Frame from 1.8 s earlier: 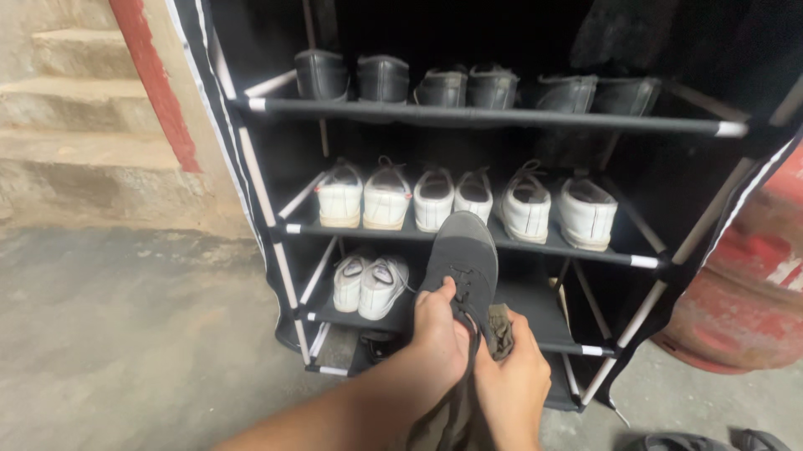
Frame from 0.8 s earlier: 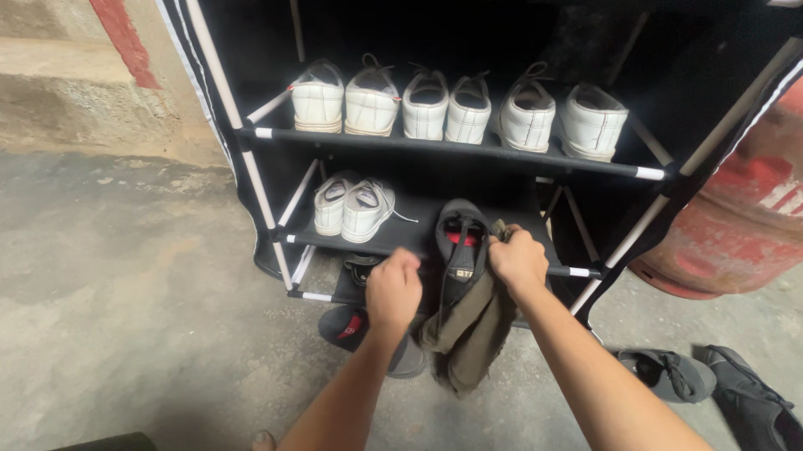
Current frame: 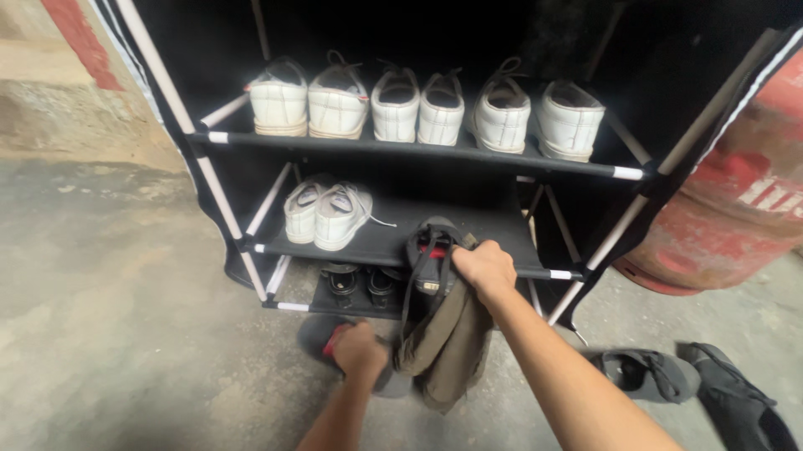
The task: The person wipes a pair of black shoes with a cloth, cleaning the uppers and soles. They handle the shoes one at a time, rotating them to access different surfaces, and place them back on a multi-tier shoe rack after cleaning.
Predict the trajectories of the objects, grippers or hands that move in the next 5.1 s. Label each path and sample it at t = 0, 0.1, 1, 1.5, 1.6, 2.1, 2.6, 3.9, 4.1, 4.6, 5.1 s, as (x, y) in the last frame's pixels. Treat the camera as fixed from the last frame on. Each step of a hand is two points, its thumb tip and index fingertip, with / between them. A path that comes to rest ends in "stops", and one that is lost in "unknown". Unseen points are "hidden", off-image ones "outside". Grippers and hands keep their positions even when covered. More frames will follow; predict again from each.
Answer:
black canvas lace-up shoe: (434, 254) (429, 255) (439, 221) (473, 212) (480, 219) (485, 227) hidden (473, 204) stops
black canvas lace-up shoe: (351, 352) (347, 336) (404, 291) (414, 304) (410, 302) (438, 270) (420, 230) (393, 254) (401, 247) (393, 249) (372, 251)
olive-brown cloth: (449, 338) (445, 339) (470, 317) (530, 290) (517, 292) (522, 300) (482, 275) (429, 338) (431, 334) (446, 331) (429, 331)
left hand: (375, 342)/(359, 324) (382, 334)/(370, 322) (463, 283)/(444, 240) (449, 271)/(428, 208) (445, 273)/(424, 226) (448, 220)/(440, 230) (385, 239)/(400, 229) (321, 251)/(406, 256) (332, 242)/(415, 250) (349, 235)/(432, 243) (421, 276)/(430, 269)
right hand: (452, 247)/(475, 258) (460, 245)/(476, 256) (463, 250)/(455, 220) (488, 221)/(494, 205) (500, 233)/(495, 216) (507, 238)/(504, 227) (505, 210)/(503, 175) (451, 264)/(418, 228) (440, 285)/(407, 255) (464, 256)/(433, 217) (441, 269)/(402, 238)

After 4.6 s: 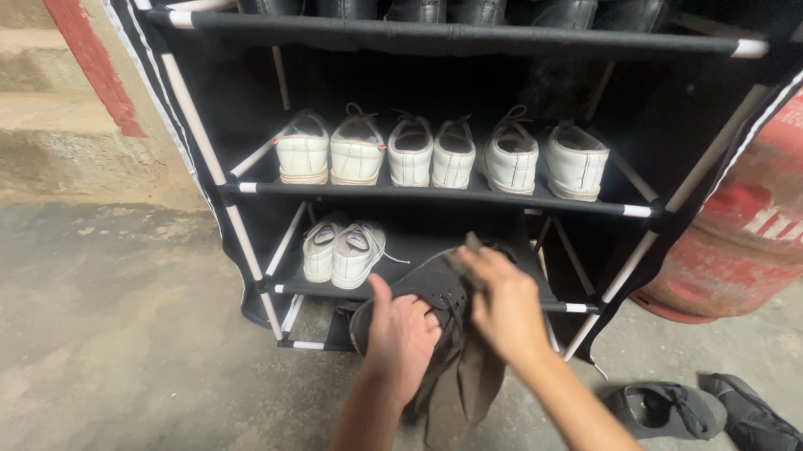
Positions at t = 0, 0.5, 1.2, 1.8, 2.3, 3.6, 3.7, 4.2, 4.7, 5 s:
black canvas lace-up shoe: (417, 294) (396, 294) (415, 303) (414, 295) (398, 297) (387, 291) (384, 295) (419, 278) (438, 274) (396, 296)
olive-brown cloth: (467, 370) (451, 371) (478, 372) (439, 365) (435, 363) (459, 354) (465, 361) (453, 369) (435, 405) (455, 367)
left hand: (369, 275)/(449, 281) (440, 314)/(447, 306) (440, 339)/(443, 336) (449, 338)/(444, 314) (432, 331)/(434, 325) (422, 311)/(420, 315) (425, 321)/(429, 309) (387, 320)/(411, 296) (329, 315)/(406, 292) (320, 291)/(376, 283)
right hand: (480, 294)/(450, 258) (459, 308)/(422, 280) (482, 307)/(448, 267) (436, 342)/(399, 309) (444, 331)/(410, 297) (466, 275)/(439, 222) (451, 286)/(408, 248) (455, 265)/(421, 239) (394, 335)/(394, 322) (428, 235)/(424, 225)

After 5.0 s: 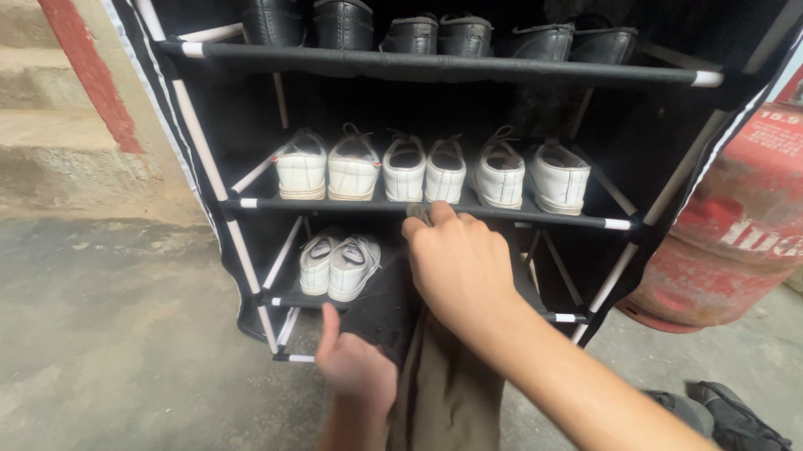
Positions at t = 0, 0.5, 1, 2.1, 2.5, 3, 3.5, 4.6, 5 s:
black canvas lace-up shoe: (397, 307) (374, 281) (405, 292) (371, 284) (361, 285) (372, 269) (336, 293) (423, 264) (424, 259)
olive-brown cloth: (452, 370) (410, 356) (454, 385) (425, 389) (418, 388) (446, 370) (450, 371) (475, 377) (470, 385)
left hand: (325, 304)/(378, 294) (309, 316)/(362, 280) (339, 307)/(388, 276) (313, 332)/(371, 295) (306, 317)/(353, 278) (347, 282)/(372, 255) (344, 293)/(371, 276) (399, 273)/(415, 258) (450, 279)/(438, 278)
right hand: (425, 248)/(421, 240) (420, 363)/(396, 315) (441, 280)/(426, 240) (413, 335)/(401, 292) (422, 353)/(413, 308) (455, 331)/(423, 277) (453, 330)/(433, 268) (500, 320)/(474, 318) (477, 338)/(466, 322)

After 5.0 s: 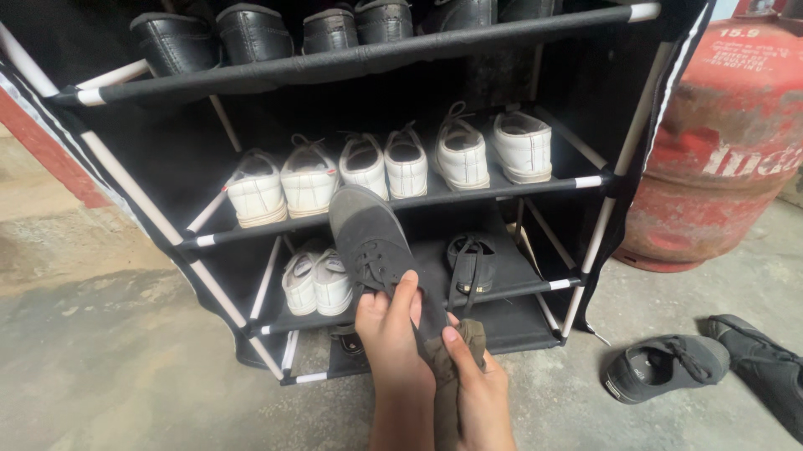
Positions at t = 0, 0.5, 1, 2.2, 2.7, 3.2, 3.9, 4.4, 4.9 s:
black canvas lace-up shoe: (380, 261) (382, 258) (361, 304) (364, 336) (324, 296) (299, 293) (313, 296) (360, 283) (372, 287)
olive-brown cloth: (452, 382) (478, 344) (447, 345) (421, 397) (451, 393) (438, 406) (414, 399) (415, 390) (447, 414)
left hand: (408, 277)/(397, 279) (456, 310)/(425, 313) (428, 331)/(415, 339) (278, 336)/(371, 310) (421, 353)/(403, 303) (404, 346)/(407, 322) (391, 344)/(374, 288) (306, 339)/(355, 262) (342, 298)/(385, 283)
right hand: (450, 332)/(440, 316) (461, 331)/(456, 314) (436, 318)/(446, 283) (407, 364)/(356, 314) (425, 307)/(399, 252) (389, 334)/(345, 279) (409, 338)/(372, 252) (423, 354)/(411, 266) (407, 346)/(367, 255)

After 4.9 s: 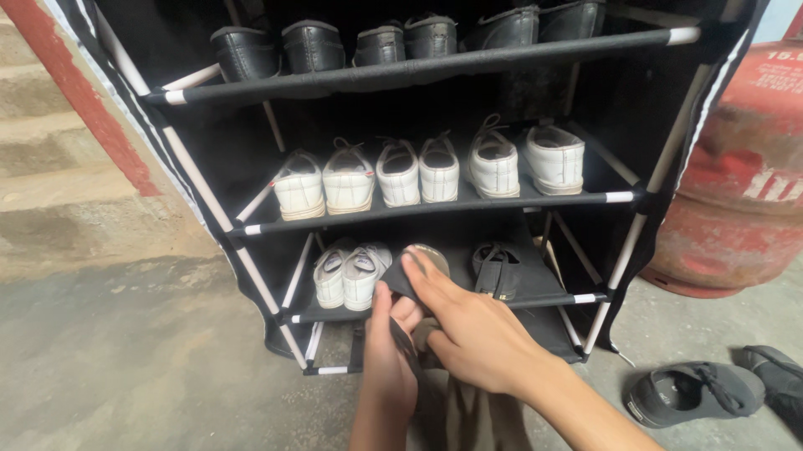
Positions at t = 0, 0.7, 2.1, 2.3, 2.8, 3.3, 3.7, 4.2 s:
black canvas lace-up shoe: (406, 282) (382, 302) (390, 329) (391, 330) (366, 335) (425, 308) (425, 302) (400, 313)
olive-brown cloth: (474, 401) (457, 387) (452, 342) (463, 356) (422, 328) (496, 350) (464, 327) (493, 346)
left hand: (380, 289)/(418, 279) (337, 324)/(405, 270) (410, 303)/(417, 303) (425, 316)/(428, 301) (395, 300)/(392, 297) (461, 276)/(472, 276) (427, 270)/(441, 262) (419, 279)/(441, 272)
right hand: (440, 335)/(407, 250) (417, 317)/(403, 244) (444, 272)/(463, 225) (412, 292)/(405, 264) (415, 271)/(426, 259) (449, 215)/(485, 203) (461, 342)/(435, 247) (435, 257)/(441, 200)

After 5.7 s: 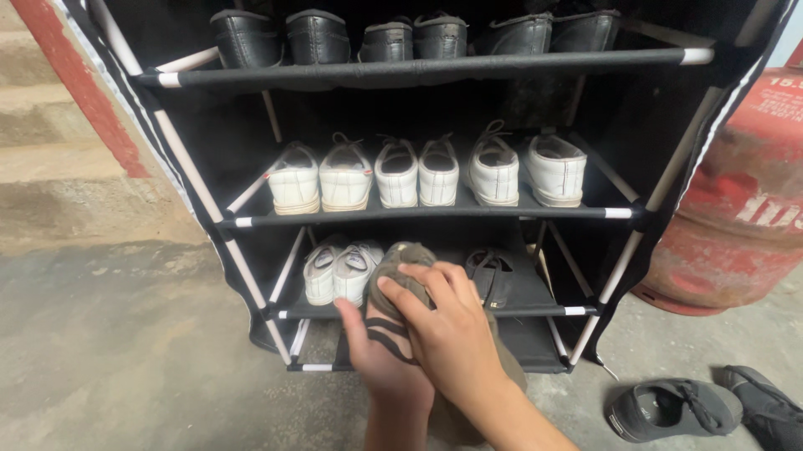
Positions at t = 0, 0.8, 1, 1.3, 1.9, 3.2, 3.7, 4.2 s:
black canvas lace-up shoe: (397, 301) (401, 307) (395, 309) (387, 327) (422, 319) (401, 317) (402, 296) (387, 283)
olive-brown cloth: (439, 338) (464, 361) (467, 344) (477, 382) (481, 395) (480, 337) (472, 342) (461, 397)
left hand: (338, 304)/(400, 264) (362, 305)/(414, 288) (401, 303)/(429, 278) (403, 327)/(449, 283) (350, 332)/(422, 300) (425, 300)/(442, 286) (346, 305)/(394, 284) (309, 299)/(376, 284)
right hand: (404, 316)/(388, 282) (442, 301)/(459, 263) (451, 273)/(472, 248) (423, 292)/(415, 264) (472, 353)/(466, 322) (416, 313)/(414, 279) (440, 357)/(412, 335) (461, 350)/(457, 321)

